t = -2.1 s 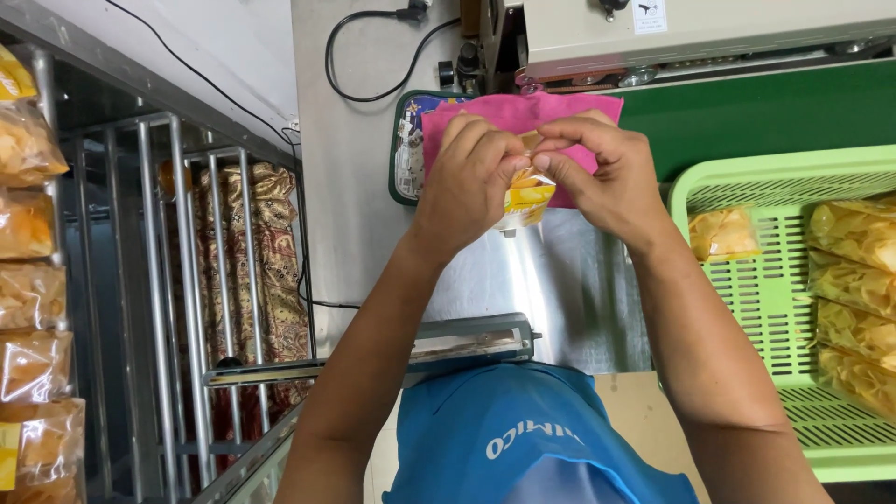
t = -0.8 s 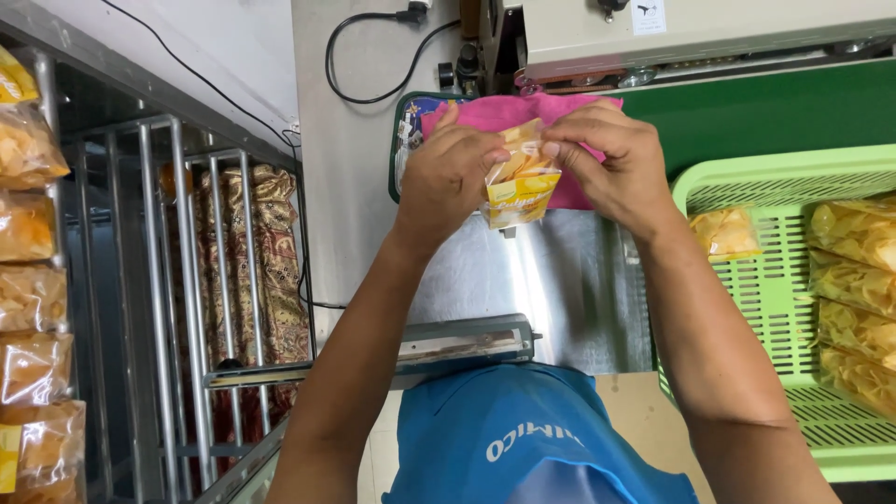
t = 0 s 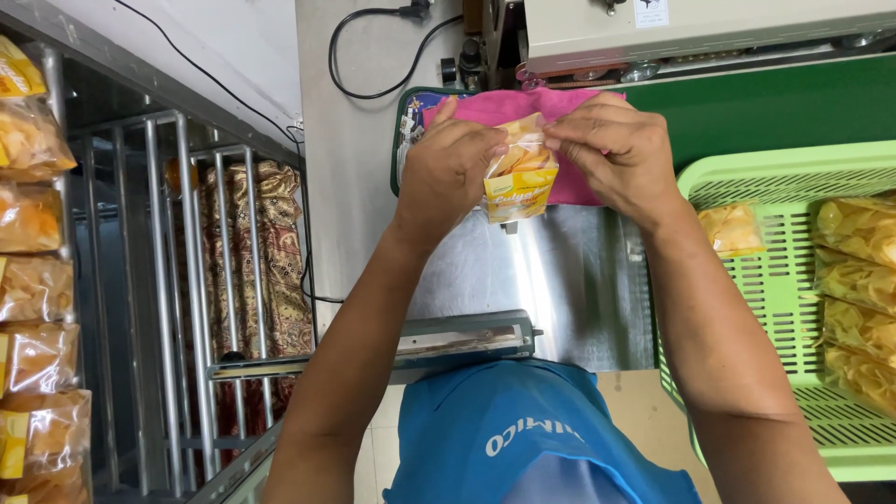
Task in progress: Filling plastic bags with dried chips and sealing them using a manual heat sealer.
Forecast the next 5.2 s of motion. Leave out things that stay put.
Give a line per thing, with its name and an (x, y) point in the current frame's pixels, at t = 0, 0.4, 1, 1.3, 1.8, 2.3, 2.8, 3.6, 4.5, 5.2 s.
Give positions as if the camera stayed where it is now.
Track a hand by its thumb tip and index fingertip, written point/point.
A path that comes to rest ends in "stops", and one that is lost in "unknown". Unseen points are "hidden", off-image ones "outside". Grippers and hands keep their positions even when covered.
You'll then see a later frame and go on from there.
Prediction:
yellow-labelled bag of chips: (519, 174) (522, 184) (538, 235) (483, 315) (456, 280) (466, 292) (465, 299) (460, 293) (451, 312) (467, 282)
left hand: (505, 144)/(507, 135) (499, 152)/(504, 155) (516, 229)/(516, 226) (470, 278)/(470, 275) (450, 325)/(453, 324) (459, 349)/(463, 344) (453, 360)/(458, 355) (468, 377)/(465, 352) (465, 392)/(474, 351) (474, 384)/(475, 369)
right hand: (546, 136)/(544, 137) (558, 154)/(544, 144) (573, 226)/(561, 227) (508, 273)/(504, 272) (482, 328)/(476, 324) (487, 355)/(477, 350) (482, 358)/(477, 350) (484, 358)/(478, 349) (434, 299)/(430, 258) (339, 380)/(325, 360)

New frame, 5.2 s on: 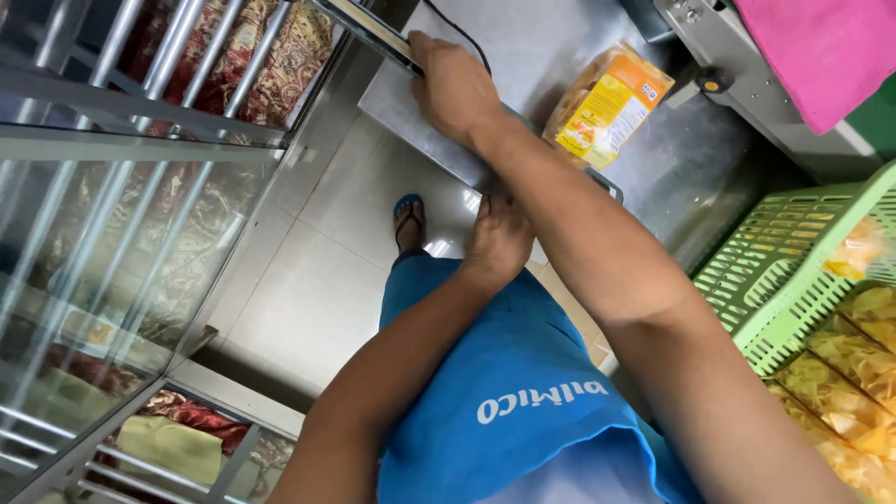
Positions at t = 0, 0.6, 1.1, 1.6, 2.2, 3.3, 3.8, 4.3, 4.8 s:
manual heat sealer lever arm: (371, 28) (550, 154) (542, 148) (538, 143) (539, 141) (540, 142) (538, 141) (555, 144) outside
left hand: (518, 217)/(531, 204) (516, 221)/(568, 183) (527, 214)/(568, 184) (530, 207)/(568, 182) (530, 207)/(568, 185) (528, 208)/(567, 185) (529, 205)/(568, 184) (526, 206)/(570, 179) (510, 214)/(522, 211)
right hand: (415, 97)/(420, 59) (678, 163)/(628, 165) (610, 146)/(609, 163) (611, 141)/(608, 159) (620, 142)/(614, 158) (623, 141)/(617, 158) (625, 141)/(619, 157) (660, 165)/(651, 146) (354, 29)/outside

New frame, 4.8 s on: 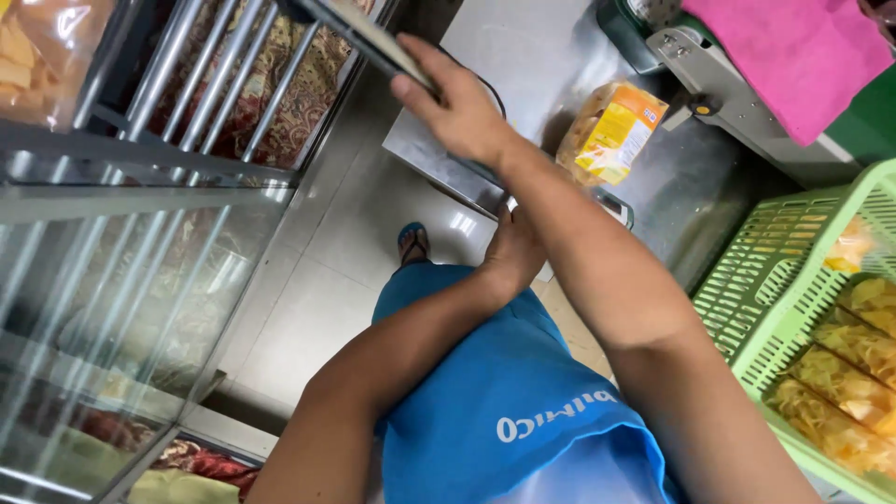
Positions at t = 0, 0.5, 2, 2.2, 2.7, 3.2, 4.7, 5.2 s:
yellow-labelled bag of chips: (610, 134) (625, 123) (658, 99) (718, 112) outside (826, 275) stops
yellow-labelled bag of chips: hidden (867, 307) (867, 307) (867, 307) (867, 307) (867, 307) outside (777, 57)
manual heat sealer lever arm: (371, 39) (409, 78) stops
left hand: (530, 234)/(542, 231) (522, 224)/(550, 195) (676, 123)/(663, 58) (746, 148)/(728, 37) (747, 293)/(756, 249) (694, 275)/(686, 238) outside (895, 44)/outside
right hand: (404, 79)/(400, 37) (614, 171)/(611, 166) (656, 199)/(675, 185) (689, 216)/(707, 204) outside (842, 282)/(886, 280) outside outside

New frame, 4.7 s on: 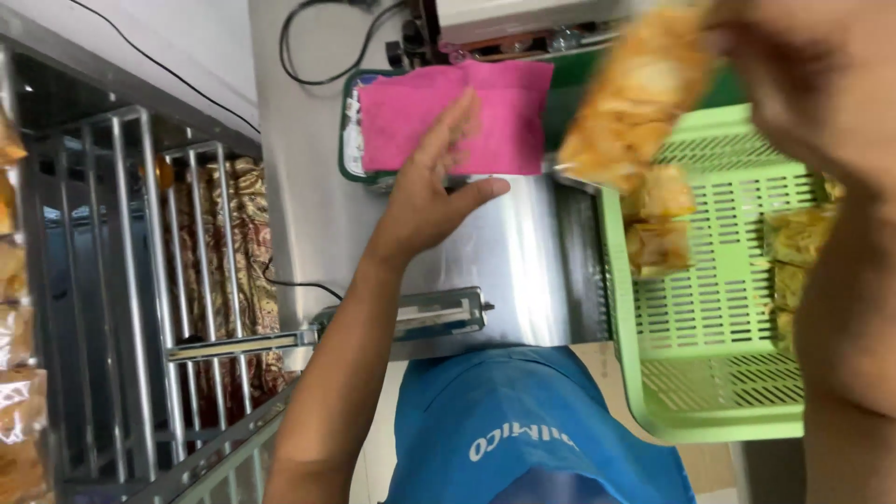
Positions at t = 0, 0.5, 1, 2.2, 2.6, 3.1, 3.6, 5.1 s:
yellow-labelled bag of chips: (637, 98) (479, 102) (460, 108) (447, 111) (454, 91) (455, 88) (450, 100) (457, 114)
left hand: (503, 189)/(467, 98) (459, 143)/(398, 40) (486, 152)/(395, 39) (469, 146)/(407, 41) (447, 141)/(385, 67) (434, 116)/(427, 89) (439, 113)/(427, 102) (454, 122)/(442, 120)
right hand: (732, 27)/(719, 34) (515, 116)/(522, 71) (462, 147)/(480, 63) (455, 58)/(436, 27) (494, 126)/(498, 53) (464, 108)/(460, 83) (457, 108)/(465, 95) (450, 119)/(454, 111)

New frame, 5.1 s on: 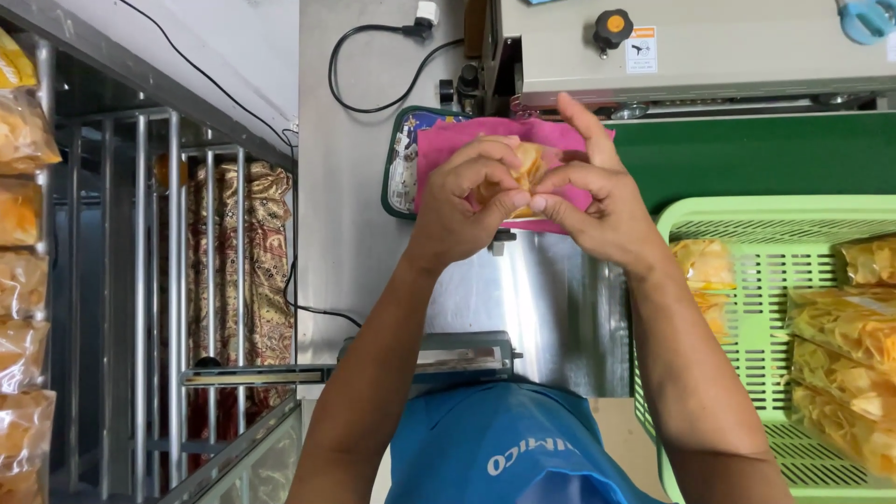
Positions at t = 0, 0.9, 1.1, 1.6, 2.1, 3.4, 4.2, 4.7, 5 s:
yellow-labelled bag of chips: (524, 176) (521, 188) (521, 188) (537, 200) (538, 196) (548, 208) (545, 191) (538, 184) (541, 183)
left hand: (536, 197)/(521, 191) (508, 187)/(495, 136) (514, 167)/(513, 146) (522, 167)/(508, 133) (524, 165)/(523, 150) (556, 185)/(546, 176) (546, 169)/(542, 149) (535, 168)/(541, 128) (523, 153)/(519, 134)
right hand: (532, 193)/(537, 186) (543, 187)/(548, 179) (542, 186)/(545, 176) (550, 175)/(555, 169) (552, 173)/(557, 168) (557, 189)/(567, 165) (558, 167)/(568, 146) (553, 161)/(561, 139) (558, 154)/(571, 128)

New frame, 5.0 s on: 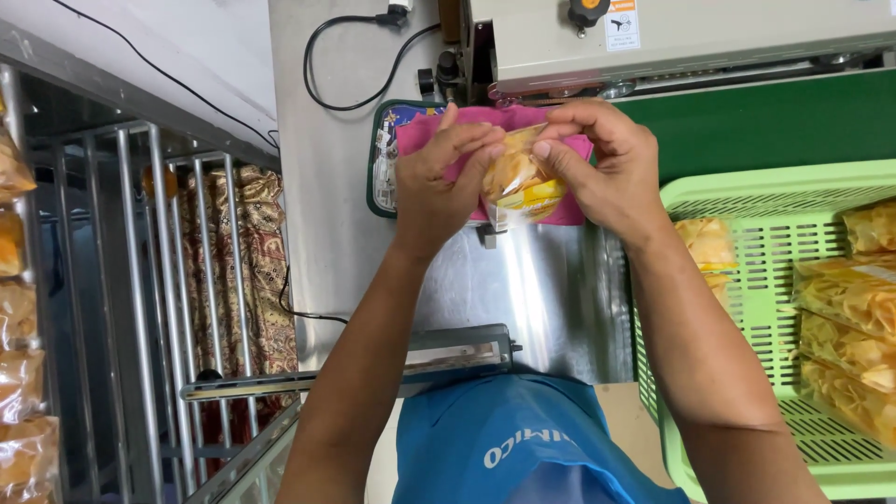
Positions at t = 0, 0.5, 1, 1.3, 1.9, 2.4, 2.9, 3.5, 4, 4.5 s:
yellow-labelled bag of chips: (522, 176) (529, 177) (528, 181) (530, 183) (531, 186) (513, 272) (443, 290) (442, 312) stops
left hand: (500, 147)/(494, 127) (510, 153)/(502, 140) (514, 153)/(514, 143) (505, 152)/(507, 146) (507, 151)/(507, 147) (494, 251)/(494, 249) (432, 314)/(430, 316) (432, 356)/(436, 354) (432, 370)/(437, 362) (435, 393)/(435, 376)
right hand: (538, 144)/(550, 116) (544, 144)/(547, 128) (553, 141)/(547, 137) (559, 142)/(547, 134) (557, 140)/(560, 134) (545, 249)/(532, 229) (465, 306)/(463, 308) (464, 358)/(461, 361) (461, 370)/(457, 370) (461, 373)/(458, 370)

